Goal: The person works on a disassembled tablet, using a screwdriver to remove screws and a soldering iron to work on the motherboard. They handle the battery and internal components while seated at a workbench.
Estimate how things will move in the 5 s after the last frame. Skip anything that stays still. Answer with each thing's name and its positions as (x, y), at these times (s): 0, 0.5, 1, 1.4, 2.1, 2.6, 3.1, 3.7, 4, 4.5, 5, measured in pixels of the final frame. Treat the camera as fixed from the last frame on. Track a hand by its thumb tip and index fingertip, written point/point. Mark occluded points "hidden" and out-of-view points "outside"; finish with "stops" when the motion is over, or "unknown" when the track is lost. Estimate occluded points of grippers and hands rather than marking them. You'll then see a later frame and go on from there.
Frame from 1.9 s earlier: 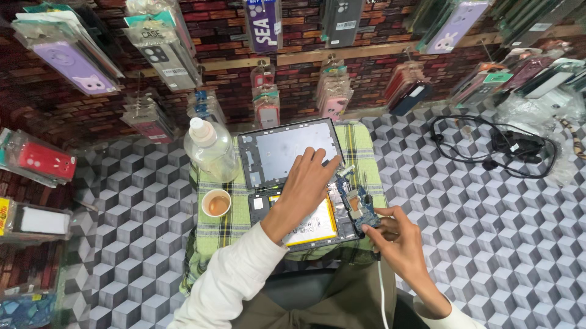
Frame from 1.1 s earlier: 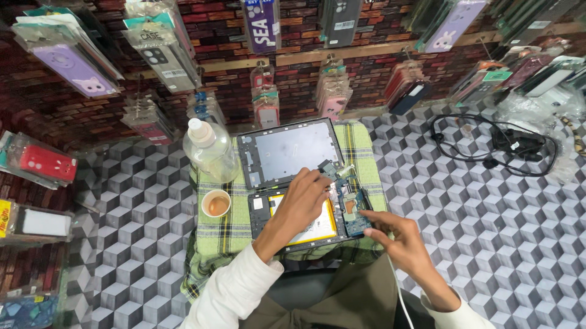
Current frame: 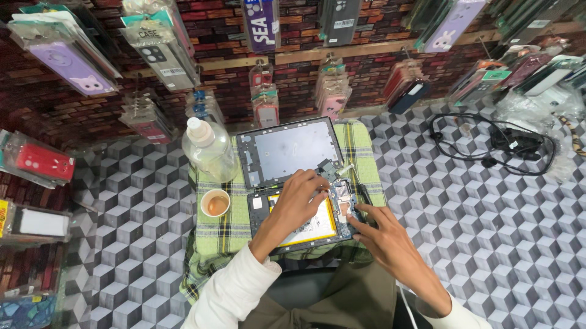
left hand: (325, 194)/(326, 188) (326, 195)/(326, 189) (325, 196)/(326, 187) (325, 196)/(326, 187) (311, 242)/(311, 196) (269, 263)/(269, 220) stops
right hand: (356, 239)/(348, 218) (370, 210)/(354, 186) (360, 205)/(348, 186) (358, 211)/(352, 193) (359, 241)/(351, 218) (363, 238)/(353, 217) (366, 237)/(356, 219) (362, 238)/(355, 222) (361, 237)/(356, 222) (364, 218)/(357, 204) (352, 192)/(343, 177)

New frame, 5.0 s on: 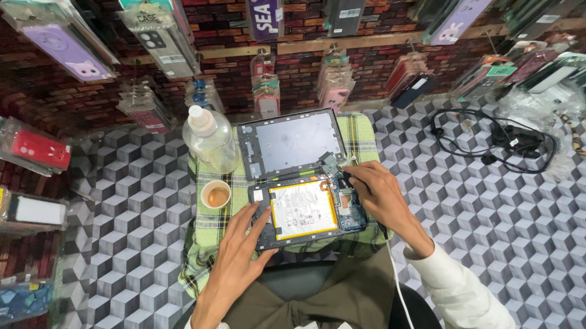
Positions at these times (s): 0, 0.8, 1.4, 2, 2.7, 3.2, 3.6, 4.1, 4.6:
right hand: (354, 182)/(346, 167) (354, 182)/(351, 170) (362, 177)/(346, 164) (357, 179)/(343, 167) (350, 238)/(344, 210) (369, 244)/(346, 222) (364, 242)/(345, 219) (366, 242)/(346, 226) (369, 228)/(357, 216)

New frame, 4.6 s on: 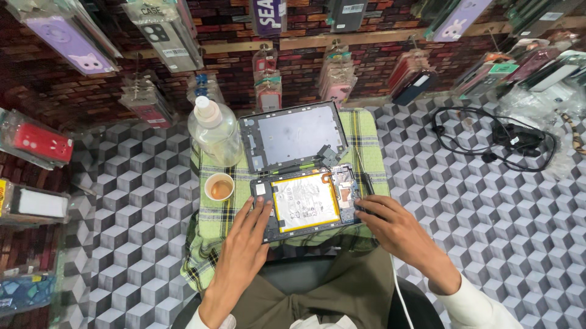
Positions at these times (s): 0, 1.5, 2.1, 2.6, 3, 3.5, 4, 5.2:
right hand: (372, 225)/(360, 213) (357, 222)/(346, 196) (357, 224)/(341, 190) (358, 224)/(340, 192) (357, 221)/(346, 204) (354, 220)/(342, 193) (343, 204)/(338, 183) (338, 188)/(336, 173)

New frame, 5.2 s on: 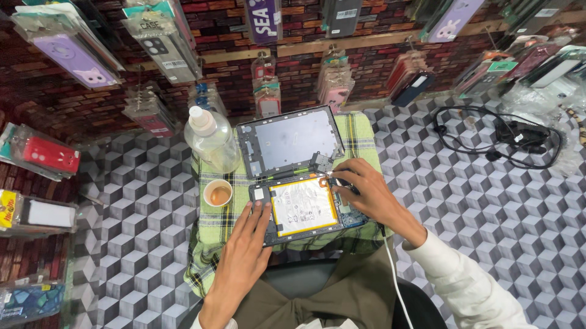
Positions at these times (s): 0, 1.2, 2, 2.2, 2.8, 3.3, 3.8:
left hand: (267, 248)/(267, 206) (267, 248)/(267, 206) (304, 252)/(292, 201) (333, 250)/(323, 193) (324, 239)/(315, 184) (322, 234)/(314, 186) (313, 236)/(313, 192)
right hand: (335, 190)/(333, 175) (368, 227)/(353, 213) (382, 232)/(359, 223) (369, 232)/(359, 223) (361, 232)/(345, 210) (354, 231)/(339, 202) (354, 231)/(335, 194)

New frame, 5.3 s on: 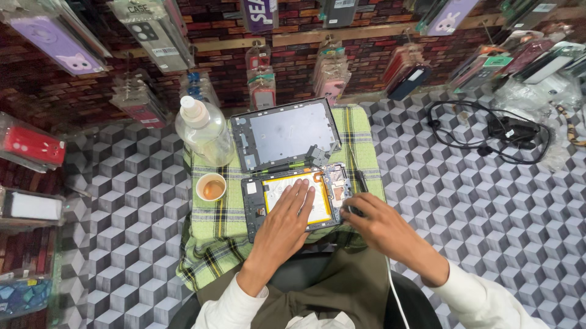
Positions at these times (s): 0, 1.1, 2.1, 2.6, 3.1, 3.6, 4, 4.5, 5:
left hand: (303, 228)/(311, 186) (325, 228)/(331, 215) (327, 229)/(332, 217) (326, 232)/(331, 223) (325, 232)/(331, 221) (326, 232)/(330, 225) stops
right hand: (354, 226)/(342, 211) (376, 230)/(359, 218) (357, 220)/(344, 205) (352, 223)/(335, 190) (347, 223)/(328, 182) (347, 223)/(332, 188) (348, 222)/(336, 193) (348, 221)/(333, 195) (348, 222)/(336, 199)

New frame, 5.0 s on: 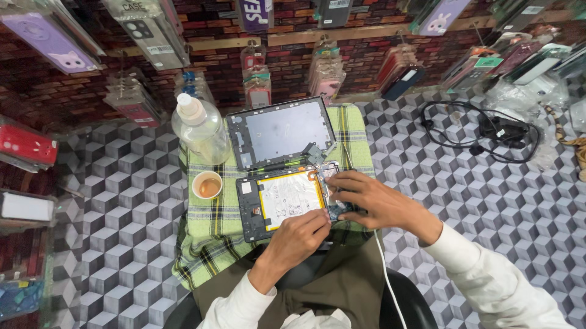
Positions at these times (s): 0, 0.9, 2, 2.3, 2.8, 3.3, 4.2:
left hand: (323, 229)/(325, 225) (325, 231)/(329, 220) (331, 203)/(335, 181) (341, 206)/(334, 185) (345, 208)/(335, 185) (352, 221)/(341, 188) (359, 213)/(341, 184)
right hand: (345, 221)/(333, 198) (357, 224)/(350, 215) (353, 228)/(349, 219) (359, 187)/(344, 168) (357, 185)/(341, 164) (355, 185)/(337, 166) (348, 177)/(330, 165)

